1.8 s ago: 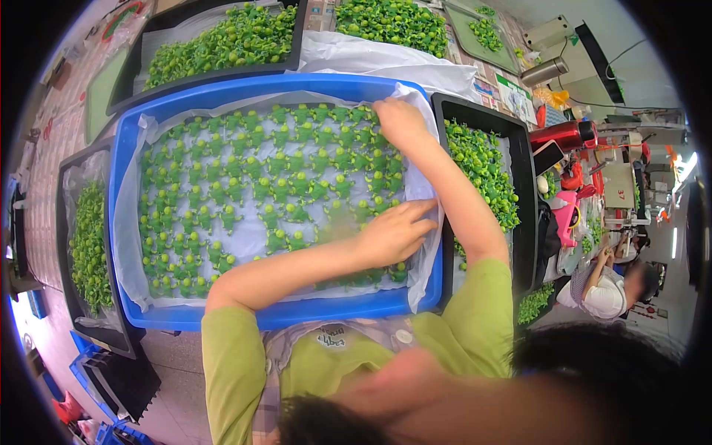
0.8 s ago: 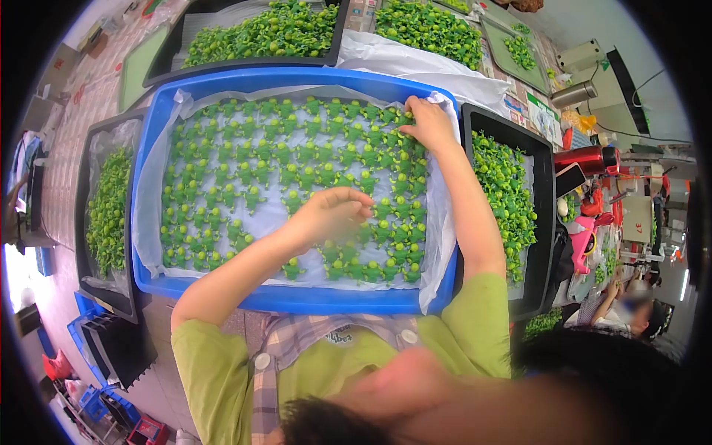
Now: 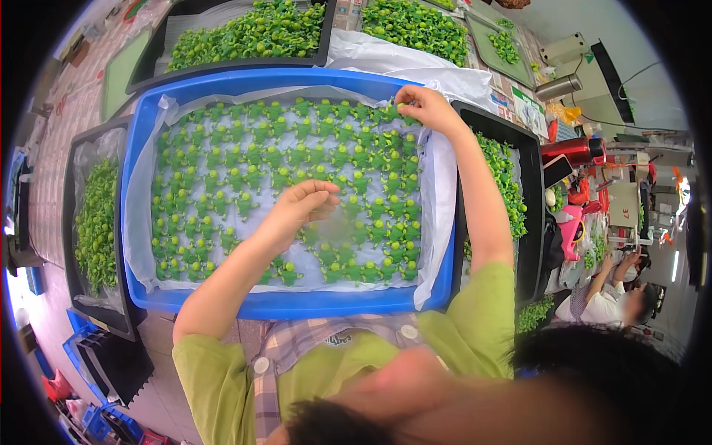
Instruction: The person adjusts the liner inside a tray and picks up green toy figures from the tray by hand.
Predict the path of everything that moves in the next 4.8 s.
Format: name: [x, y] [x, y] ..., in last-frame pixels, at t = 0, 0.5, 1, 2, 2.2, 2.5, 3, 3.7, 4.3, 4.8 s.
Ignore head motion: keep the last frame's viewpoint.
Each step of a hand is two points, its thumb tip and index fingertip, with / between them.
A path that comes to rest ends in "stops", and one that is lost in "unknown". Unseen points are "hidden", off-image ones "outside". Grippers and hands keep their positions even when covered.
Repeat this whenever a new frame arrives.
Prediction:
bunch of green toy figures: [397, 109] [395, 100] [378, 120] [318, 193] [321, 195] [322, 198] [313, 196] [315, 198] stops
left hand: [326, 192]/[336, 190] [326, 192]/[335, 189] [322, 184]/[333, 183] [309, 174]/[326, 170] [312, 176]/[330, 170] [311, 176]/[334, 175] [306, 168]/[322, 170] [312, 174]/[324, 172] stops
right hand: [396, 110]/[396, 103] [401, 97]/[399, 90] [385, 112]/[376, 109] [388, 117]/[379, 107] [387, 116]/[379, 105] [377, 131]/[368, 116] [357, 125]/[345, 113] [362, 124]/[360, 120] [363, 157]/[361, 138] [365, 146]/[344, 141]

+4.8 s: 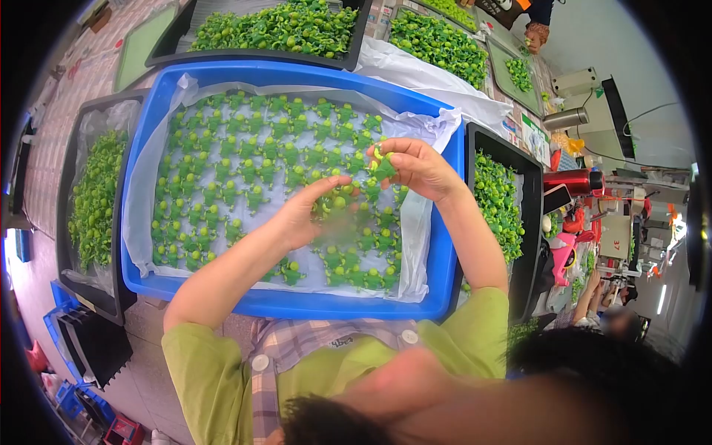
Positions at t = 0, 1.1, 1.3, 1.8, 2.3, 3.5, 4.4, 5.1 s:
green toy figure: [372, 123] [375, 120] [361, 160] [355, 181] [353, 186] hidden hidden hidden
left hand: [336, 176]/[348, 180] [336, 176]/[347, 181] [337, 173]/[350, 181] [341, 177]/[358, 185] [345, 185]/[355, 188] [304, 167]/[312, 148] [288, 160]/[302, 162] [283, 151]/[297, 168]
right hand: [393, 156]/[371, 148] [382, 130]/[380, 112] [373, 168]/[363, 145] [365, 190]/[348, 168] [364, 197]/[348, 171] [360, 113]/[347, 104] [335, 106]/[319, 97] [310, 105]/[297, 93]

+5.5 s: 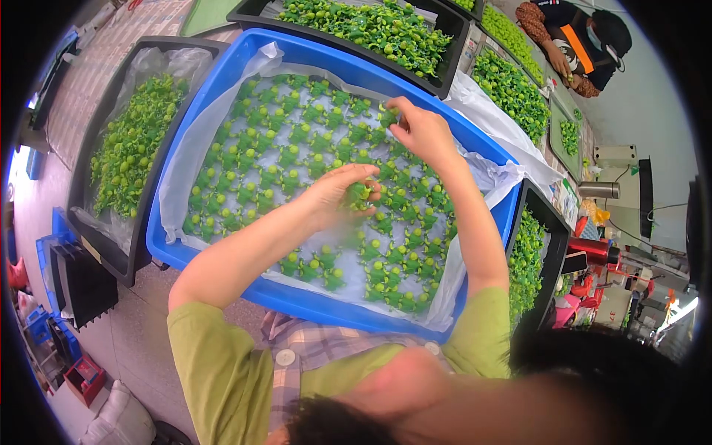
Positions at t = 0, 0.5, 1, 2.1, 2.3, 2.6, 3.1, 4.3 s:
bunch of green toy figures: [358, 195] [363, 191] [359, 189] [347, 178] [352, 172] [263, 88] hidden hidden
green toy figure: [389, 116] [366, 186] hidden hidden hidden hidden hidden hidden
green toy figure: hidden hidden hidden [356, 109] [362, 156] hidden hidden hidden
bunch of green toy figures: hidden hidden hidden hidden hidden hidden [324, 86] [287, 151]
left hand: [370, 163]/[374, 174] [366, 156]/[378, 173] [362, 156]/[371, 172] [337, 131]/[357, 158] [340, 122]/[369, 150] [234, 65]/[262, 64] [213, 58]/[233, 51] [275, 118]/[291, 121]
right hand: [395, 125]/[396, 108] [386, 127]/[380, 110] [378, 122]/[378, 103] [358, 123]/[358, 99] [371, 170]/[362, 145] [345, 94]/[336, 86] [329, 92]/[329, 76] [301, 90]/[290, 71]

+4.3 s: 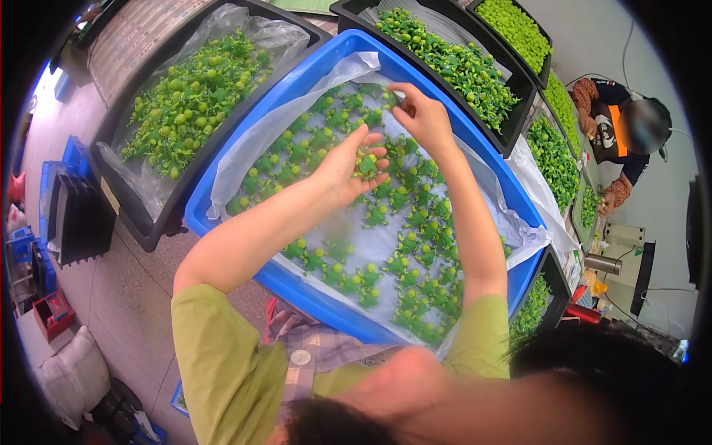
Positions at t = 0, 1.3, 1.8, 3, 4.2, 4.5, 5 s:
bunch of green toy figures: [366, 165] [370, 158] [373, 157] [375, 163] [405, 196] [397, 174] hidden
green toy figure: [389, 98] [379, 143] hidden hidden hidden hidden hidden
left hand: [366, 130]/[377, 137] [360, 113]/[382, 136] [377, 124]/[379, 138] [381, 126]/[383, 137] [407, 158]/[420, 181] [404, 138]/[418, 146] [210, 55]/[168, 37]
right hand: [393, 111]/[389, 89] [390, 154]/[378, 132] [376, 94]/[365, 87] [381, 102]/[370, 94] [428, 205]/[427, 175] [441, 215]/[458, 162] [491, 248]/[491, 225]

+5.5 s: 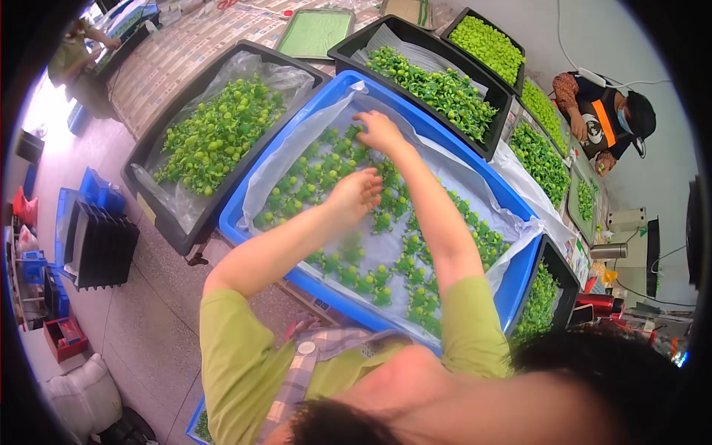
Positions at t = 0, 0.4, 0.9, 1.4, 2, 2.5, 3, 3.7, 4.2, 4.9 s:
bunch of green toy figures: [355, 132] [371, 135] [390, 181] [379, 201] [384, 203] [380, 201] [393, 202] [390, 213] [380, 183] [382, 186]
green toy figure: hidden hidden [374, 136] [371, 140] [387, 198] hidden hidden hidden hidden hidden
green toy figure: hidden hidden hidden hidden [401, 162] [403, 163] [400, 199] hidden hidden hidden
green toy figure: hidden hidden hidden hidden hidden hidden [404, 162] [413, 195] hidden hidden
left hand: [370, 173]/[374, 169] [368, 171]/[380, 177] [379, 168]/[394, 171] [382, 181]/[384, 183] [382, 177]/[391, 189] [373, 175]/[391, 188] [391, 176]/[395, 191] [392, 182]/[400, 202] [379, 155]/[383, 171] [381, 161]/[384, 173]
right hand: [361, 132]/[355, 120] [378, 143]/[373, 126] [399, 188]/[392, 156] [378, 145]/[369, 132] [400, 167]/[396, 155] [412, 164]/[401, 152] [417, 166]/[411, 152] [418, 206]/[414, 186] [399, 229]/[397, 210] [405, 222]/[402, 214]

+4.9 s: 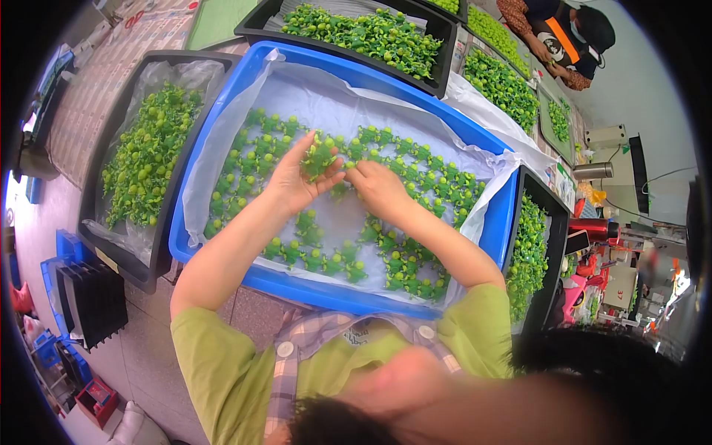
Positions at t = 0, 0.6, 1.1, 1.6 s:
bunch of green toy figures: [320, 158] [324, 168] [161, 110] hidden
left hand: [311, 132]/[320, 142] [307, 136]/[337, 144] [144, 94]/[159, 84] [221, 96]/[227, 80]
right hand: [359, 188]/[354, 180] [304, 195]/[311, 134] [364, 199]/[369, 142] [428, 184]/[435, 148]

